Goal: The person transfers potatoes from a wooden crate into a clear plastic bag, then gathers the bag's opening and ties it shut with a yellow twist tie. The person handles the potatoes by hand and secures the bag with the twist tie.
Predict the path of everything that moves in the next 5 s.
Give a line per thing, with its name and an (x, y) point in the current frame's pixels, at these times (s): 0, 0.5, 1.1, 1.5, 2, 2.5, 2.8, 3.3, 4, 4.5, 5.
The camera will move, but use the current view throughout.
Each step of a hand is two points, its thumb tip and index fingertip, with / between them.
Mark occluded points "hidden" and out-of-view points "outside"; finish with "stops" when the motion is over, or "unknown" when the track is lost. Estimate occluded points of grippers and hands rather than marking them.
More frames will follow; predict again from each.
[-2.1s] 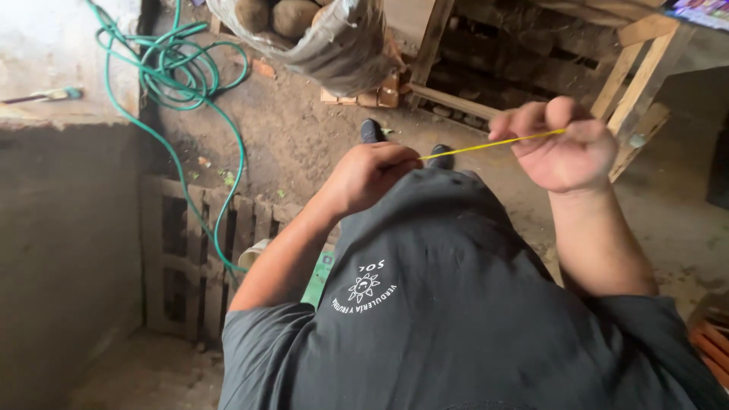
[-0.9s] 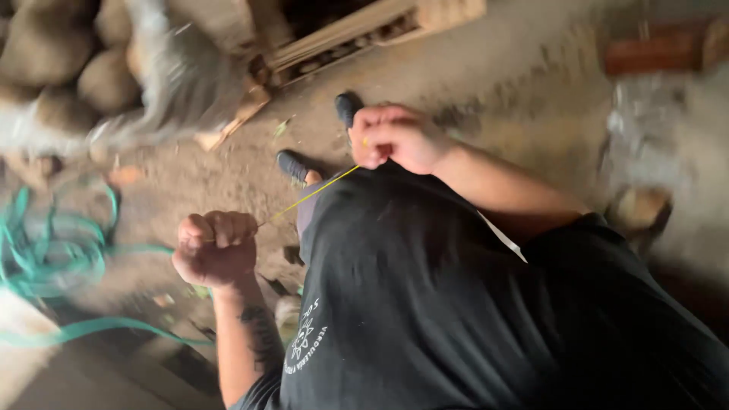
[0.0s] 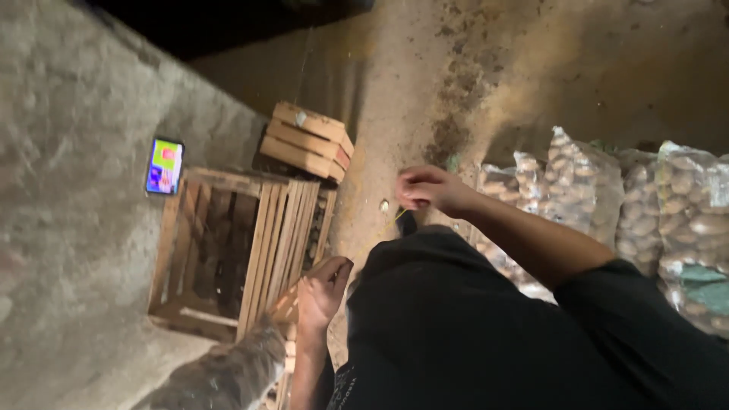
yellow plastic twine: (390, 225) (427, 137) outside outside outside outside outside outside outside outside outside
left hand: (352, 265)/(352, 261) (377, 153)/(377, 152) outside outside outside outside outside outside outside outside outside
right hand: (403, 194)/(412, 201) (512, 96)/(511, 107) outside outside outside outside outside outside outside outside outside

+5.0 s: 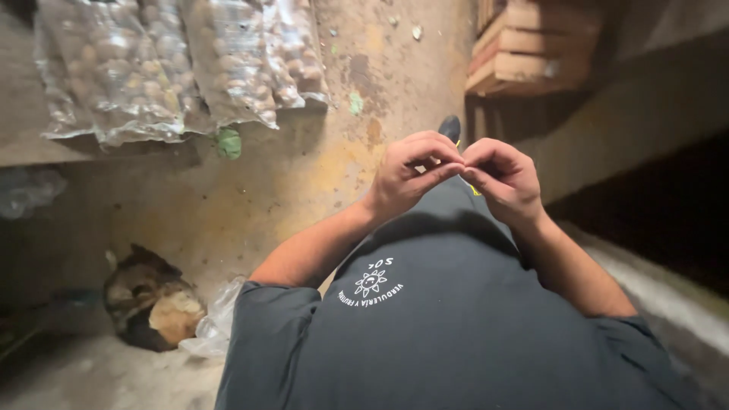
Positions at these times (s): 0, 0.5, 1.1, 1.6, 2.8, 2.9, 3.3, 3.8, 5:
yellow plastic twine: (469, 182) outside outside outside outside outside outside outside hidden
left hand: (461, 164)/(462, 163) outside outside outside unknown
right hand: (460, 169)/(462, 167) outside outside outside outside outside outside outside outside

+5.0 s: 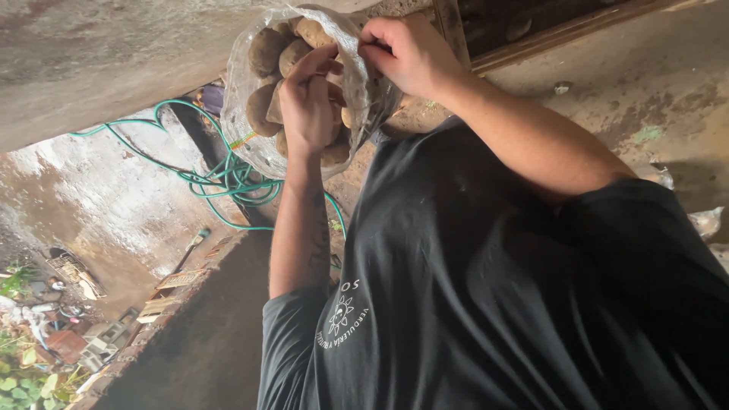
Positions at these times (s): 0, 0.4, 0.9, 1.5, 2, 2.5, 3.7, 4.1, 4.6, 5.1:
yellow plastic twine: hidden hidden hidden (352, 25) outside (265, 50) (269, 48) (265, 49) (334, 80) (274, 8)
left hand: (317, 81)/(336, 51) (331, 68)/(336, 71) (352, 45)/(357, 46) (340, 38)/(345, 38) (348, 38)/(351, 37) (351, 58)/(355, 51) (356, 52)/(361, 46) (347, 59)/(349, 68) (307, 23)/(305, 69) (379, 8)/(344, 29)
right hand: (361, 50)/(367, 57) (363, 53)/(358, 57) outside (357, 39)/(353, 39) (352, 52)/(357, 55) (361, 38)/(367, 25) (370, 58)/(374, 52) (385, 29)/(380, 40) (367, 16)/(382, 31) (350, 48)/(346, 47)

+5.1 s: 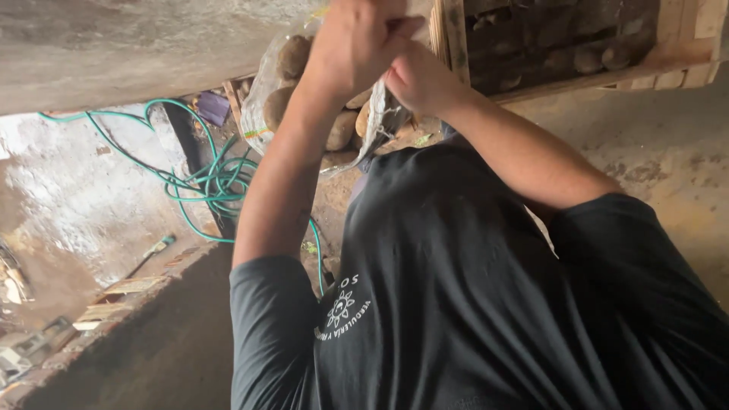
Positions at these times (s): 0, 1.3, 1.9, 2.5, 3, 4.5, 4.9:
yellow plastic twine: (319, 14) (378, 39) (423, 43) (492, 38) (445, 76) (392, 74) (375, 77)
left hand: (411, 29)/(379, 41) (375, 64)/(374, 61) (370, 51)/(373, 41) (352, 66)/(346, 62) (360, 122)/(361, 124) (355, 125)/(372, 124) (346, 124)/(340, 117)
right hand: (378, 61)/(373, 60) (390, 65)/(384, 60) (381, 37)/(385, 51) (419, 37)/(414, 45) (463, 70)/(457, 66) (386, 141)/(387, 135) (393, 131)/(393, 122)

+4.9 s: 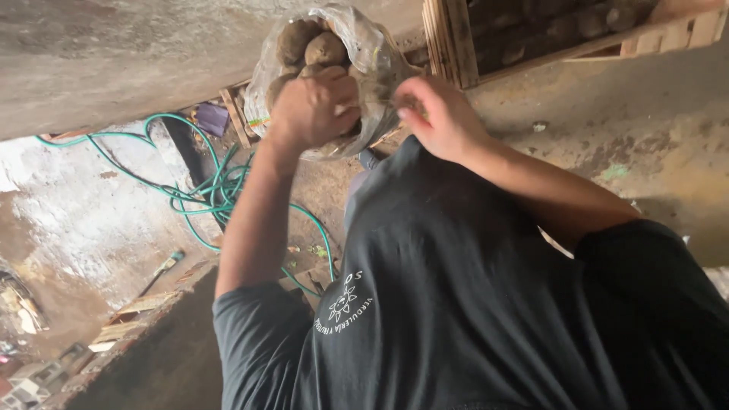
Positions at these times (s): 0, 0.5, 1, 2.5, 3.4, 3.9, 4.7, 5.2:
yellow plastic twine: (382, 49) (352, 47) hidden (384, 72) (372, 65) (375, 72) (381, 85) (411, 118)
clear plastic bag of potatoes: (325, 80) (324, 100) (334, 91) (319, 76) (329, 72) (336, 73) (313, 101) (312, 107)
left hand: (353, 106)/(347, 99) (290, 36)/(300, 75) (334, 39)/(324, 46) (367, 48)/(359, 63) (365, 59)/(367, 30) (335, 52)/(326, 65) (391, 171)/(382, 176) (357, 118)/(335, 108)
right hand: (402, 109)/(401, 100) (350, 78)/(336, 64) unknown

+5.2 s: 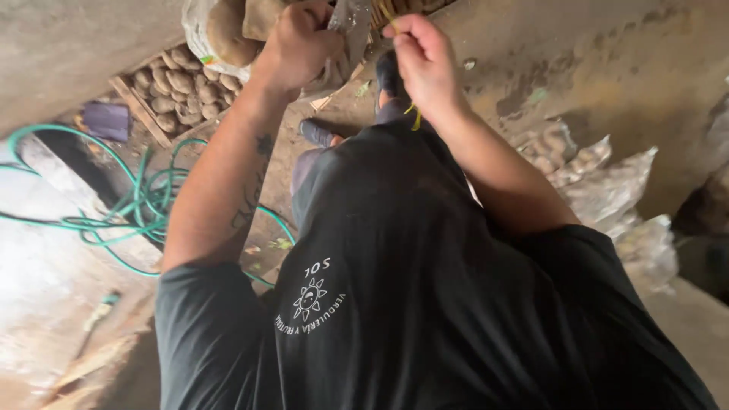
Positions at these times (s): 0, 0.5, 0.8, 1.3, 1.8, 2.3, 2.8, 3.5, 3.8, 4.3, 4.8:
yellow plastic twine: (394, 30) (394, 25) (372, 51) (374, 50) (356, 49) (340, 70) (326, 55) (339, 46) (340, 27) outside outside
clear plastic bag of potatoes: (273, 34) (284, 18) (290, 17) (280, 9) (269, 5) outside (265, 5) outside outside (270, 12) (270, 12)
left hand: (330, 43)/(303, 32) (332, 57)/(334, 55) (325, 64)/(299, 62) (341, 58)/(334, 54) (312, 56)/(297, 64) (311, 39)/(305, 61) (300, 51)/(302, 48) (278, 30)/(281, 13) (271, 10)/outside outside unknown
right hand: (397, 39)/(387, 38) (397, 27)/(390, 31) (375, 62)/(368, 60) (373, 56)/(368, 49) (362, 67)/(358, 59) (340, 81)/(340, 74) (341, 59)/(338, 48) (366, 60)/(369, 49) (392, 42)/(394, 33) outside outside

